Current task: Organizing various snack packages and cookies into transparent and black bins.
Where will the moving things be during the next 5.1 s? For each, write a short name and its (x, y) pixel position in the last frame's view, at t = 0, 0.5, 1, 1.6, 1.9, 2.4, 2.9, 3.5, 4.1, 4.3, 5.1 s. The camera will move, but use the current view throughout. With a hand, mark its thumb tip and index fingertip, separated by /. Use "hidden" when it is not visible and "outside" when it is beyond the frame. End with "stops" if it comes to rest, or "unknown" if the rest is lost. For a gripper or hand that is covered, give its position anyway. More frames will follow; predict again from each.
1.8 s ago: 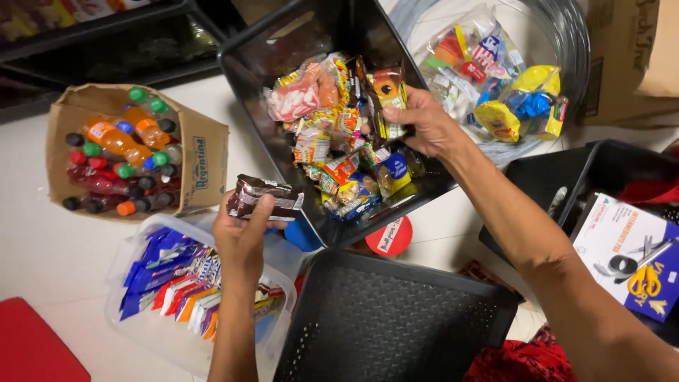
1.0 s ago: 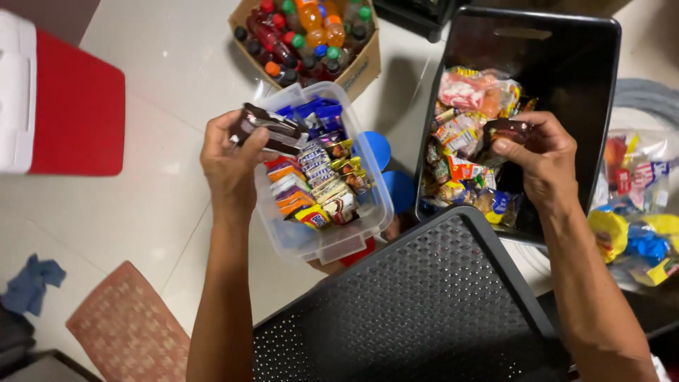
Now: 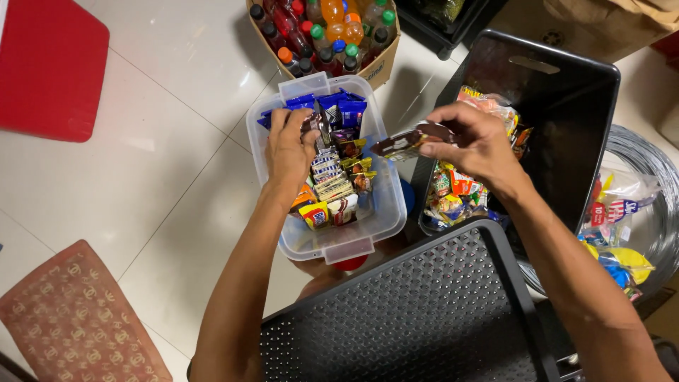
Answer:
dark brown cookie packet: (315, 123) (305, 127) (301, 118) (288, 129) (296, 126) (268, 126) stops
brown and yellow snack packet: (412, 141) (336, 144) (311, 140) (311, 145) stops
dark brown cookie packet: hidden hidden hidden hidden hidden hidden (485, 188) (492, 181) (499, 171) (464, 171) (463, 174)
left hand: (313, 133)/(309, 113) (300, 135)/(302, 116) (299, 149)/(291, 105) (323, 157)/(302, 108) (371, 142)/(359, 100) (490, 188)/(488, 157) (457, 195)/(451, 179) (458, 198)/(452, 186) (472, 188)/(470, 168) (466, 186)/(466, 172) (465, 184)/(466, 172)
right hand: (422, 151)/(426, 126) (335, 162)/(329, 135) (327, 154)/(314, 133) (411, 123)/(420, 95) (527, 120)/(531, 119) (509, 178)/(508, 173) (473, 194)/(475, 189) (484, 185)/(493, 181) (500, 175)/(493, 164) (469, 181)/(470, 185) (485, 179)/(480, 182)

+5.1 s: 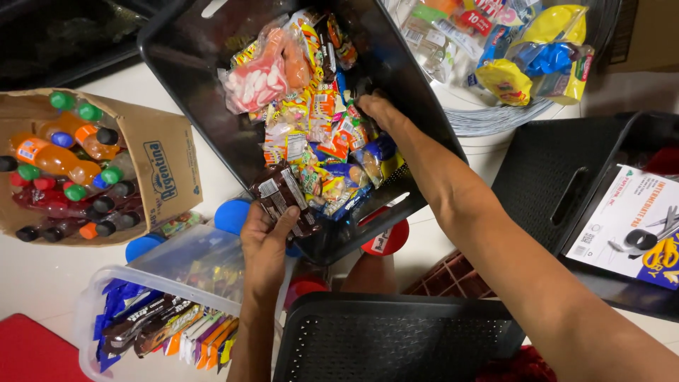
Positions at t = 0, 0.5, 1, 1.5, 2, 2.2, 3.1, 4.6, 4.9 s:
dark brown cookie packet: (283, 202) (282, 200) (285, 199) (254, 204) (163, 284) (107, 370) outside outside outside
Rebisco Choco packet: hidden hidden hidden (362, 162) (305, 226) (232, 284) outside outside outside
orange, green and white snack packet: (344, 136) (344, 136) (343, 146) (353, 224) stops
left hand: (294, 210)/(285, 193) (292, 209)/(284, 193) (293, 209)/(287, 195) (267, 226)/(252, 205) (162, 348)/(144, 325) outside outside outside outside
right hand: (348, 100)/(352, 101) (344, 107)/(346, 107) (350, 121)/(343, 116) (364, 171)/(359, 156) (318, 239)/(291, 182) (252, 282)/(232, 261) outside outside outside

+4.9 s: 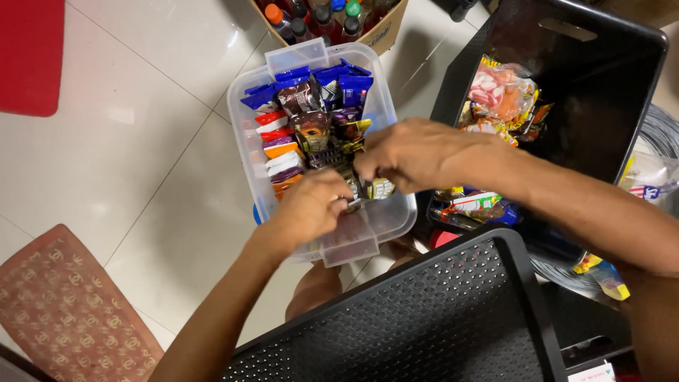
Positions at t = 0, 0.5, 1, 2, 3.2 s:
left hand: (345, 207)/(354, 191) (338, 211)/(357, 208) (339, 211)/(354, 209) (415, 223)/(398, 211) (469, 216)/(472, 200)
right hand: (392, 175)/(370, 174) (387, 193)/(384, 189) (379, 199)/(379, 199) (544, 171)/(543, 161) (494, 173)/(490, 173)

